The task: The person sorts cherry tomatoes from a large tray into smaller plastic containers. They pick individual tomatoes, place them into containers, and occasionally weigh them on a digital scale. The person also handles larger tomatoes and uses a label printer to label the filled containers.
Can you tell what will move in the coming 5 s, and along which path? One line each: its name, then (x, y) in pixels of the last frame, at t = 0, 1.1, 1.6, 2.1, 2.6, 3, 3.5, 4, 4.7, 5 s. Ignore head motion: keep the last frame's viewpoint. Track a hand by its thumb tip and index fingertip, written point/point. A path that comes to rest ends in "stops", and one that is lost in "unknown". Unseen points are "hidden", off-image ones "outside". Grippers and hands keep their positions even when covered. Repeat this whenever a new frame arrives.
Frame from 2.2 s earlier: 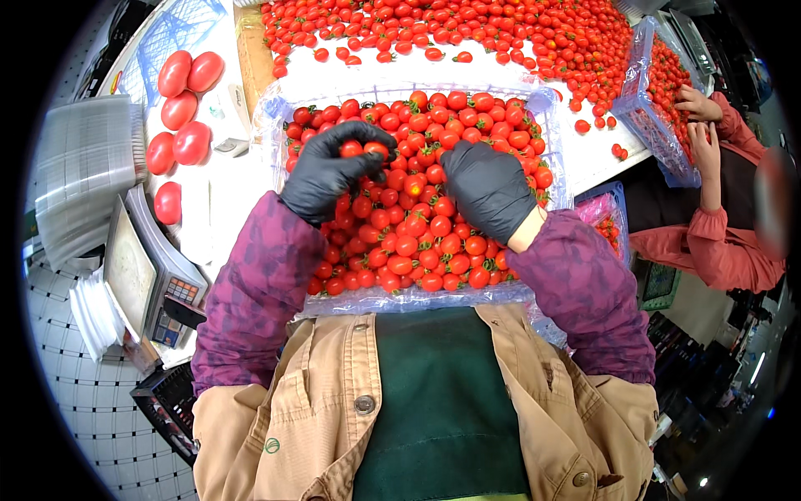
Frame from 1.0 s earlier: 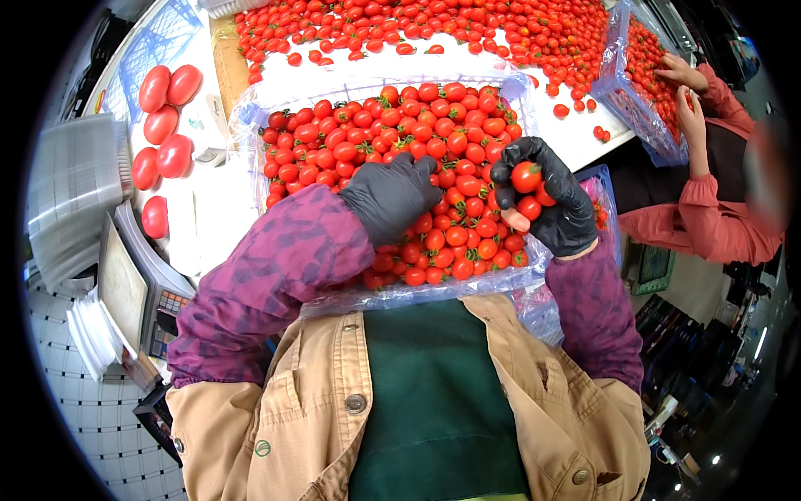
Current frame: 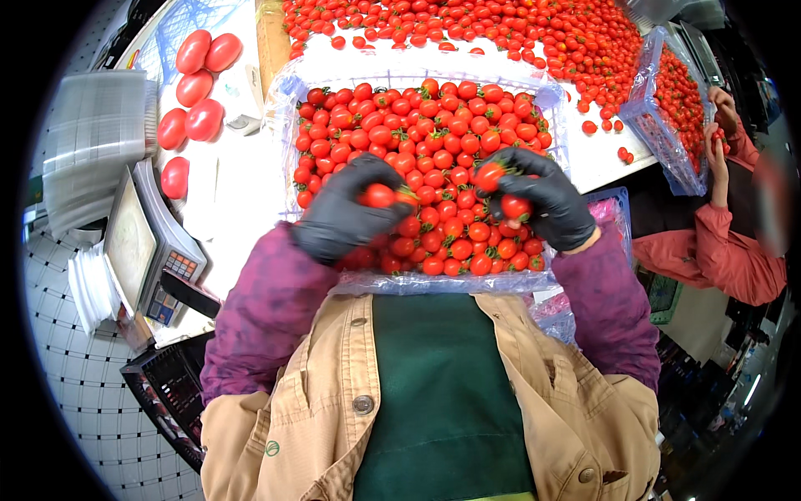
handful of cherry tomatoes: (383, 197) (139, 257) hidden hidden hidden hidden hidden hidden hidden hidden
handful of cherry tomatoes: (503, 192) (125, 247) hidden hidden hidden hidden hidden hidden hidden hidden
handful of cherry tomatoes: hidden hidden hidden (328, 183) (342, 185) (352, 187) (364, 189) (371, 183) (382, 174) (358, 176)
handful of cherry tomatoes: hidden hidden hidden (498, 213) (498, 210) (498, 207) (493, 210) (488, 212) (479, 180) (505, 221)
left hand: (399, 208)/(391, 186) (122, 247)/(113, 241) (359, 212)/(380, 190) (335, 191)/(344, 166) (395, 167)/(388, 160) (403, 206)/(416, 198) (368, 207)/(384, 183) (383, 215)/(393, 203) (397, 179)/(401, 177) (413, 183)/(415, 174)
right hand: (494, 179)/(479, 171) (141, 268)/(138, 257) (430, 229)/(421, 214) (495, 210)/(482, 206) (446, 198)/(429, 181) (496, 192)/(476, 182) (446, 221)/(436, 207) (477, 191)/(465, 192) (467, 183)/(466, 180) (487, 186)/(481, 184)

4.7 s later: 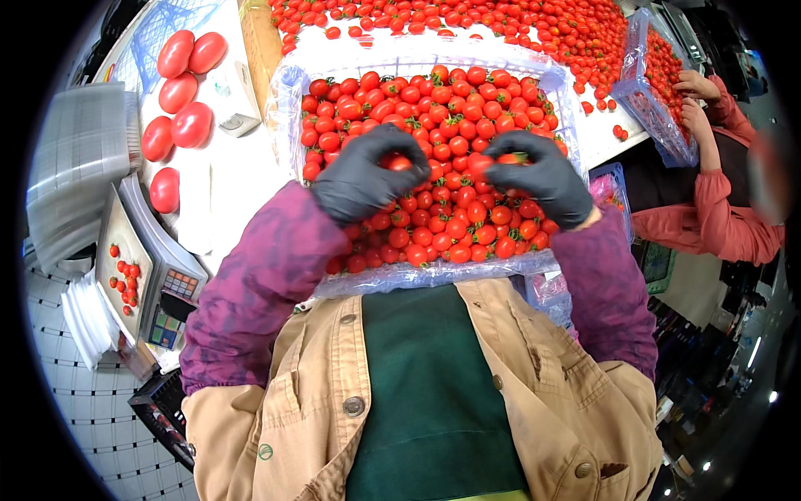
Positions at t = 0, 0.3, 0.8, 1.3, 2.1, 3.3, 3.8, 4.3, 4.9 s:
handful of cherry tomatoes: (398, 164) (376, 167) (330, 176) (312, 180) (120, 307) hidden hidden hidden hidden
handful of cherry tomatoes: (498, 164) (526, 203) (506, 207) (478, 213) (129, 253) hidden hidden hidden hidden
handful of cherry tomatoes: hidden hidden hidden hidden hidden hidden (437, 201) (453, 201) (474, 202)
left hand: (416, 168)/(418, 166) (424, 172)/(424, 163) (314, 166)/(353, 139) (301, 150)/(336, 131) (103, 305)/(104, 292) (387, 245)/(382, 227) (325, 234)/(334, 198) (384, 232)/(366, 215) (380, 202)/(371, 192)
right hand: (487, 168)/(485, 164) (507, 170)/(499, 168) (476, 222)/(478, 202) (508, 193)/(461, 190) (114, 255)/(115, 247) (424, 215)/(416, 205) (441, 211)/(432, 191) (422, 207)/(426, 194) (486, 204)/(467, 190)

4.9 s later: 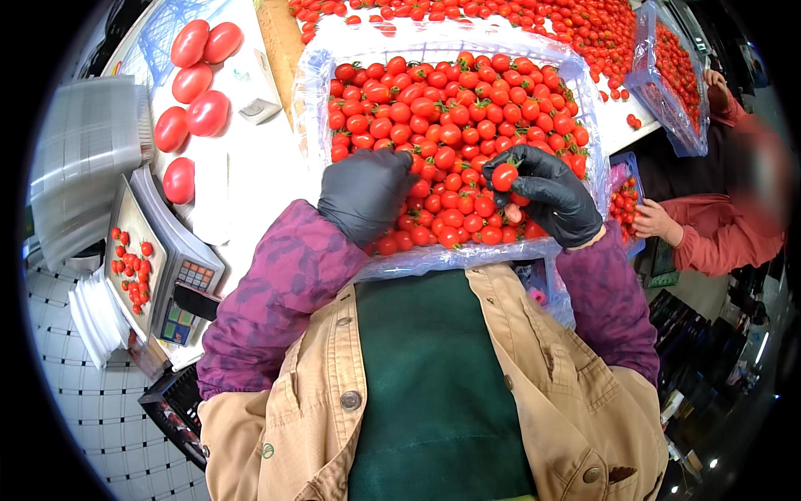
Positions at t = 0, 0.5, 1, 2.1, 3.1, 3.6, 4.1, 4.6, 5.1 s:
handful of cherry tomatoes: hidden (365, 206) hidden (378, 184) (394, 134) (322, 189) (313, 205) (222, 271) (127, 295)
handful of cherry tomatoes: (508, 182) (489, 182) hidden hidden (490, 111) (487, 143) (428, 150) (223, 219) (119, 236)
left hand: (409, 185)/(400, 175) (370, 212)/(383, 191) (371, 172)/(373, 148) (391, 196)/(389, 173) (401, 141)/(401, 122) (270, 175)/(324, 139) (263, 191)/(314, 158) (188, 271)/(214, 233) (123, 290)/(120, 285)
right hand: (520, 183)/(500, 170) (475, 189)/(470, 163) (473, 208)/(458, 191) (449, 184)/(446, 176) (490, 118)/(484, 106) (466, 143)/(454, 138) (428, 161)/(428, 144) (205, 209)/(209, 213) (110, 241)/(115, 238)

